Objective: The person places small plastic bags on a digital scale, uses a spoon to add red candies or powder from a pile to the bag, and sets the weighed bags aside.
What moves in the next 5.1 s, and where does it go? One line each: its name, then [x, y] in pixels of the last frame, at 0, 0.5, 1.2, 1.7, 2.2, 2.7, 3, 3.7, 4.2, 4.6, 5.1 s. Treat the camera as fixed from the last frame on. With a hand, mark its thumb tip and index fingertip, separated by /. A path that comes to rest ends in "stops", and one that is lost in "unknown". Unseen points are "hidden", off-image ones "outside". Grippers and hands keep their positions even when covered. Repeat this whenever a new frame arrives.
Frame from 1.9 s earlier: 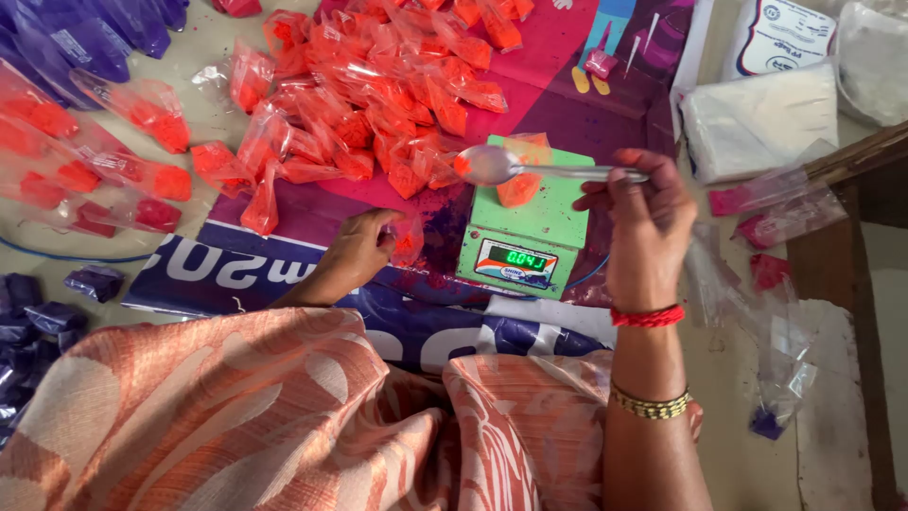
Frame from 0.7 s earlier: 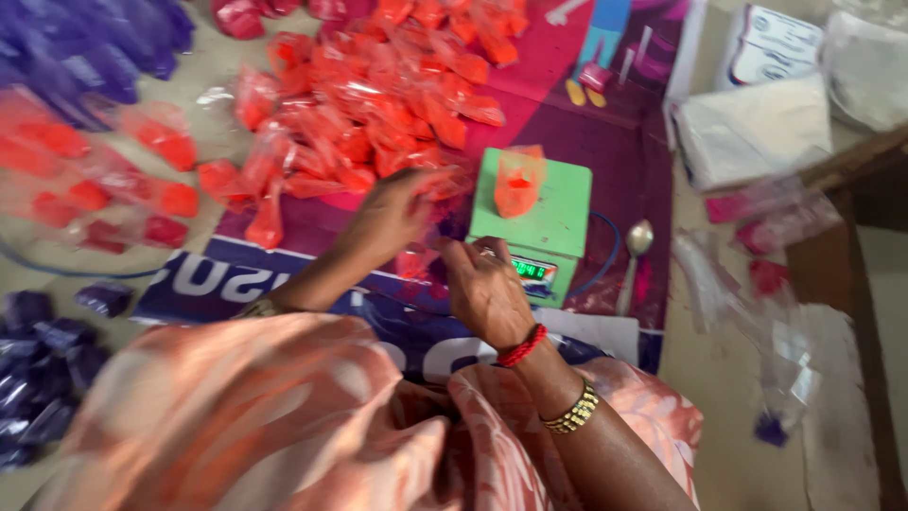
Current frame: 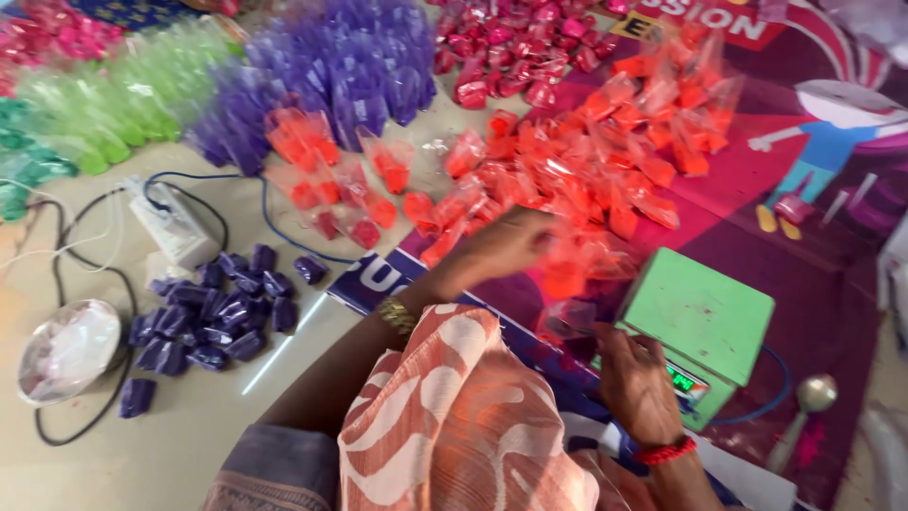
steel spoon: [585, 322] [604, 324] [613, 324] [619, 318] [619, 319] [618, 316] [612, 318] [799, 347] [791, 324] [814, 363] [814, 363]
small bag of orange-red powder: [563, 263] [279, 189] [313, 219] stops
small bag of orange-red powder: [443, 244] [443, 244] [443, 244] [484, 253] [520, 261] [547, 266] [546, 266] [544, 266] [542, 266] [555, 289] [548, 287]
left hand: [549, 249]/[563, 238] [263, 157]/[264, 158] [448, 187]/[450, 172] [467, 221]/[470, 215] [489, 258]/[500, 239] [517, 277]/[519, 261] [553, 273]/[561, 248] [538, 271]/[546, 254] [526, 267]/[522, 265] [525, 287]/[527, 287] [531, 286]/[534, 286]
right hand: [607, 354]/[600, 328] [623, 351]/[620, 323] [627, 352]/[624, 321] [632, 342]/[629, 320] [623, 340]/[620, 321] [623, 337]/[620, 316] [620, 345]/[614, 317] [832, 371]/[840, 368] [811, 334]/[820, 315] [567, 304]/[557, 275] [547, 319]/[537, 309]

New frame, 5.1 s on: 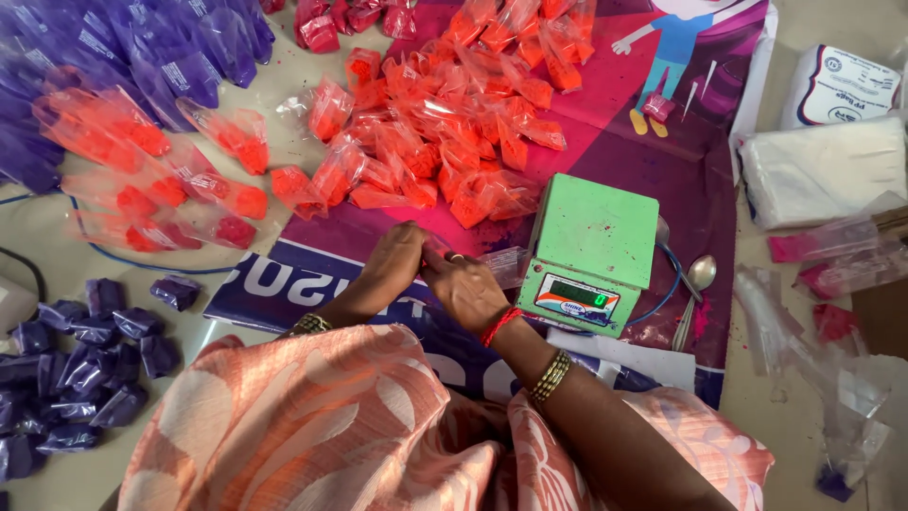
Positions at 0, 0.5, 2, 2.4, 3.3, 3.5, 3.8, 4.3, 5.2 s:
steel spoon: [677, 264] [677, 264] [677, 264] [677, 264] [636, 240] [644, 234] [714, 236] [702, 243] [666, 261]
small bag of orange-red powder: [430, 253] [425, 218] [612, 198] [640, 185] [640, 185] [640, 185] [640, 185] [640, 185] [551, 200]
clear bag with a little red powder: [504, 267] [504, 267] [504, 267] [504, 267] [485, 253] [484, 253] [491, 256] [488, 272] [488, 272]
left hand: [421, 249]/[425, 248] [410, 183]/[431, 172] [433, 197]/[443, 184] [438, 208]/[450, 196] [460, 244]/[469, 230] [461, 247]/[470, 234] [466, 252]/[475, 238] [494, 218]/[503, 204] [545, 171]/[544, 169]
right hand: [442, 281]/[430, 274] [442, 216]/[432, 209] [609, 195]/[608, 192] [727, 203]/[729, 193] [652, 266]/[667, 257] [651, 265]/[661, 262] [755, 231]/[752, 225] [747, 248]/[756, 241] [714, 260]/[715, 256]

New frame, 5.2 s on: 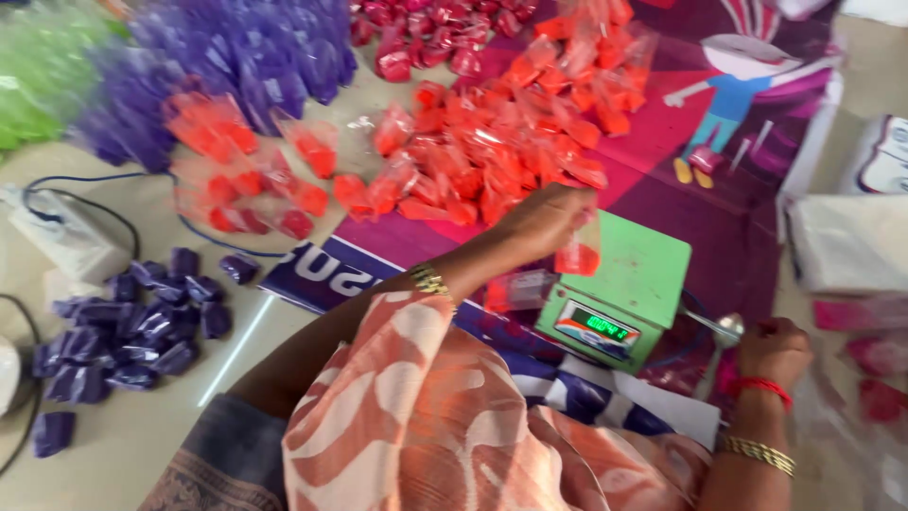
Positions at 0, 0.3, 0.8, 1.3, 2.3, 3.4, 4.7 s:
steel spoon: [705, 319] [711, 331] [722, 331] [722, 348] stops
small bag of orange-red powder: [579, 244] [397, 147] [358, 149] [342, 153] stops
small bag of orange-red powder: hidden hidden hidden hidden [403, 217] [436, 253] [639, 247]
left hand: [581, 216]/[580, 214] [389, 131]/[391, 130] [352, 136]/[341, 106] [366, 339]/[362, 313] [367, 327]/[359, 306] [371, 331]/[365, 303] [445, 280]/[466, 250]
right hand: [758, 325]/[759, 321] [768, 329]/[769, 326] [786, 327]/[789, 323] [429, 303]/[414, 284] [419, 200]/[412, 198] [446, 263]/[443, 251] [719, 292]/[723, 280]

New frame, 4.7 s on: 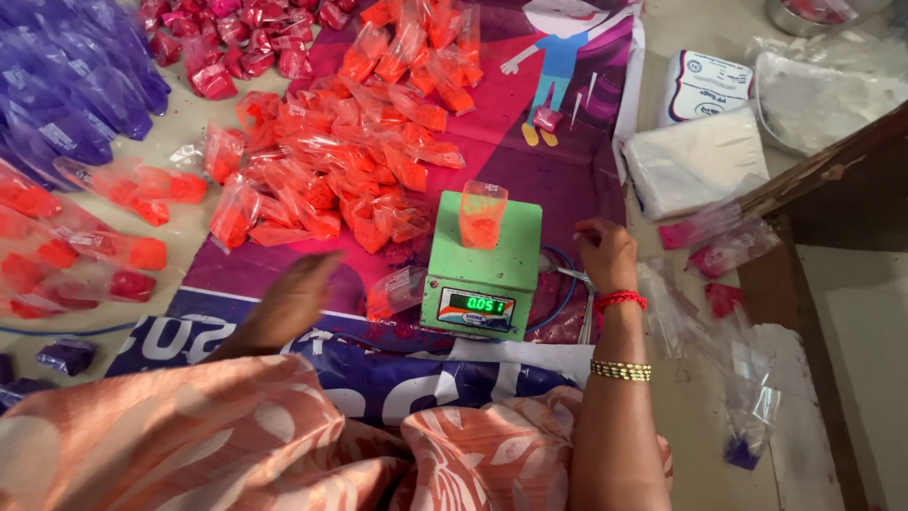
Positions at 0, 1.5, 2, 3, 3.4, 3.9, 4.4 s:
steel spoon: [567, 271] [559, 268] [594, 202] [465, 216] [501, 210] [533, 193] [503, 184]
small bag of orange-red powder: [482, 217] [482, 217] [482, 217] [485, 219] [492, 217] [490, 196] [490, 196]
clear bag with a little red powder: [396, 292] [357, 243] [362, 237] [362, 237] [362, 237] [369, 233] [373, 231]
left hand: [327, 287]/[341, 251] [358, 246]/[358, 213] [430, 311]/[436, 286] [498, 268]/[493, 218] [496, 264]/[484, 213] [369, 191]/[369, 183] [371, 205]/[361, 200]
right hand: [579, 237]/[580, 225] [575, 284]/[579, 271] [637, 231]/[638, 215] [525, 192]/[525, 183] [563, 197]/[563, 188] [604, 200]/[603, 194] [592, 193]/[590, 189]

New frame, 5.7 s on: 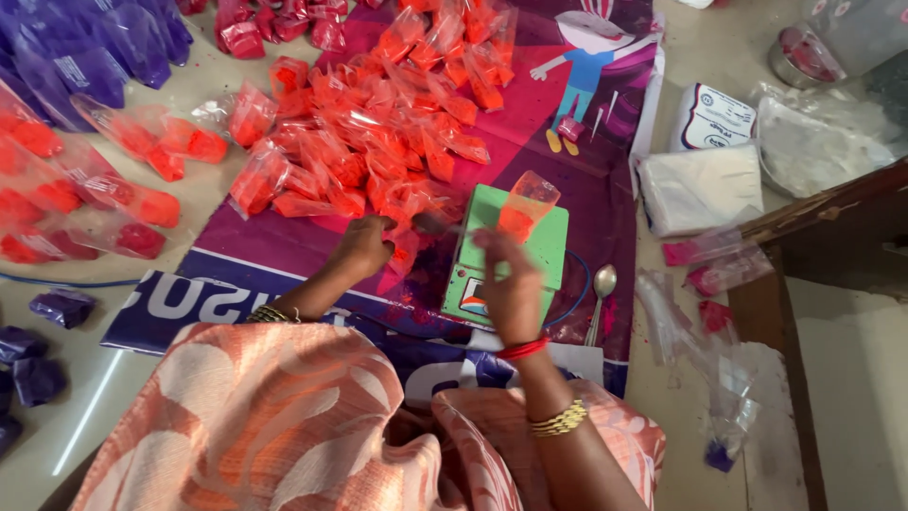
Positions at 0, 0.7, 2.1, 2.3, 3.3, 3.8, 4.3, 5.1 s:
steel spoon: [457, 231] [567, 194] [567, 209] [585, 200] [453, 211] [426, 234] [606, 199] [556, 184]
clear bag with a little red powder: [403, 247] [390, 236] [375, 227] [375, 227] [390, 234] [398, 237] [397, 233] [390, 229]
left hand: [392, 246]/[392, 223] [381, 231]/[377, 211] [477, 271]/[485, 230] [463, 250]/[467, 219] [384, 215]/[383, 197] [391, 220]/[392, 202] [387, 215]/[390, 200] [380, 219]/[381, 205]
right hand: [488, 257]/[483, 235] [595, 193]/[594, 161] [601, 207]/[610, 192] [628, 205]/[631, 196] [483, 212]/[485, 204] [445, 259]/[426, 229] [647, 247]/[652, 237] [571, 183]/[575, 154]

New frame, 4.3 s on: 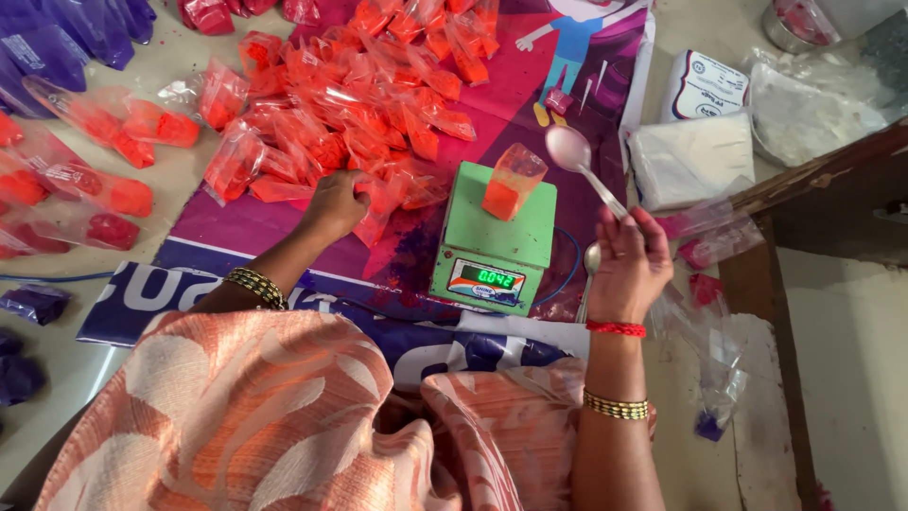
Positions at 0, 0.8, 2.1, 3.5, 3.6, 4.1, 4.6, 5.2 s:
steel spoon: [589, 173] [536, 158] [568, 162] [625, 179] [636, 194] [610, 201] [603, 216] [585, 207]
small bag of orange-red powder: [511, 185] [511, 185] [511, 185] [511, 185] [511, 185] [533, 177] [518, 194] [340, 252]
left hand: [366, 195]/[368, 179] [358, 199]/[359, 183] [361, 195]/[363, 177] [368, 192]/[371, 175] [369, 190]/[370, 174] [512, 183]/[527, 150] [487, 180]/[485, 176] [323, 253]/[336, 239]
right hand: [631, 222]/[636, 212] [551, 156]/[555, 125] [623, 171]/[628, 164] [661, 228]/[671, 223] [666, 246]/[672, 241] [642, 246]/[648, 244] [636, 251]/[641, 248] [627, 236]/[633, 232]

